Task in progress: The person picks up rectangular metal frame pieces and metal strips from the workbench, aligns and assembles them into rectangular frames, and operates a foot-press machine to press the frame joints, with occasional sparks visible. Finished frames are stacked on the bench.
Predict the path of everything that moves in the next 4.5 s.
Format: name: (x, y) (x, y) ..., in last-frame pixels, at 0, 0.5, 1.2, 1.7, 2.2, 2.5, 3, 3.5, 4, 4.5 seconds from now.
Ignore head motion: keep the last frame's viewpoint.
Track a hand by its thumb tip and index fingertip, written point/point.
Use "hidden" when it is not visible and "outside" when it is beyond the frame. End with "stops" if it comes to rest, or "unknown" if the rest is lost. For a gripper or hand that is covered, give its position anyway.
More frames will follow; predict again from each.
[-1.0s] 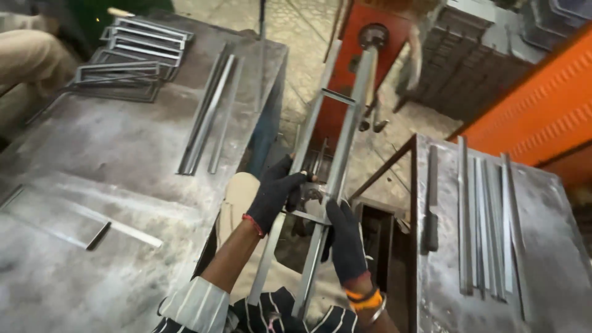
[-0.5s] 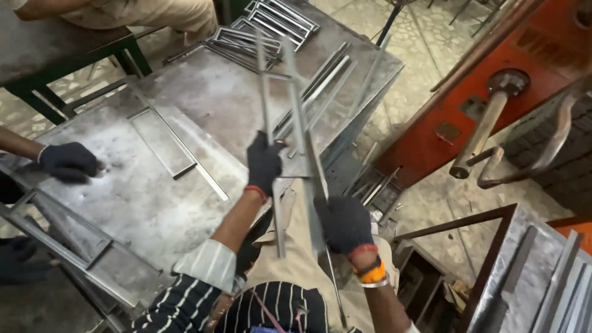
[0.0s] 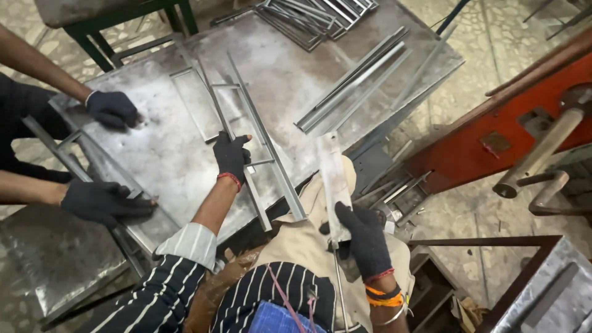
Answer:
ladder-shaped metal frame with two long rails: (242, 130) (222, 125) (172, 135) stops
flat metal plate with thin rod: (334, 185) (356, 182) (353, 177) (366, 179) (388, 201) (385, 202) (385, 190) (437, 159) (432, 162) (372, 150)
long metal strip: (372, 91) (372, 91) (372, 91) (372, 91) (372, 91) (355, 118) (365, 143) (420, 153) (410, 174) (356, 172)
left hand: (248, 136)/(239, 136) (225, 135)/(218, 135) (145, 138)/(145, 126) (243, 131)/(240, 132) (329, 128)/(329, 126) (307, 160)/(305, 161) (363, 155)/(367, 159) (404, 172)/(405, 176) (425, 153)/(410, 161) (365, 127)/(371, 141)
right hand: (340, 207)/(331, 221) (356, 202)/(346, 194) (354, 198)/(346, 189) (364, 203)/(357, 192) (382, 218)/(378, 209) (380, 220)/(375, 210) (380, 201)/(379, 196) (417, 174)/(435, 172) (414, 180)/(429, 179) (377, 192)/(346, 192)

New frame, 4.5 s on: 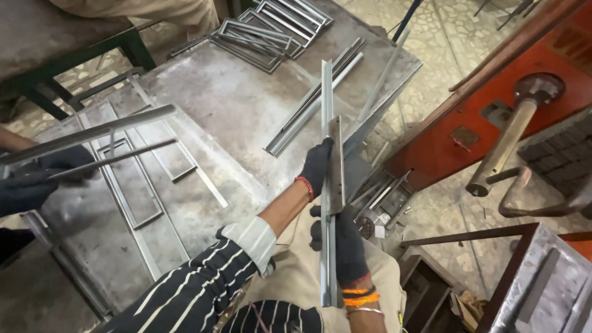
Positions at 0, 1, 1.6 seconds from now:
flat metal plate with thin rod: (337, 165) (337, 180) (361, 179)
long metal strip: (327, 185) (327, 194) (353, 191)
rectangular metal frame with one long rail: (166, 146) (216, 168) (286, 93)
left hand: (329, 139)/(338, 151) (219, 155)/(222, 148) (269, 104)/(271, 82)
right hand: (349, 206)/(317, 211) (347, 211)/(317, 227) (363, 214)/(333, 225)

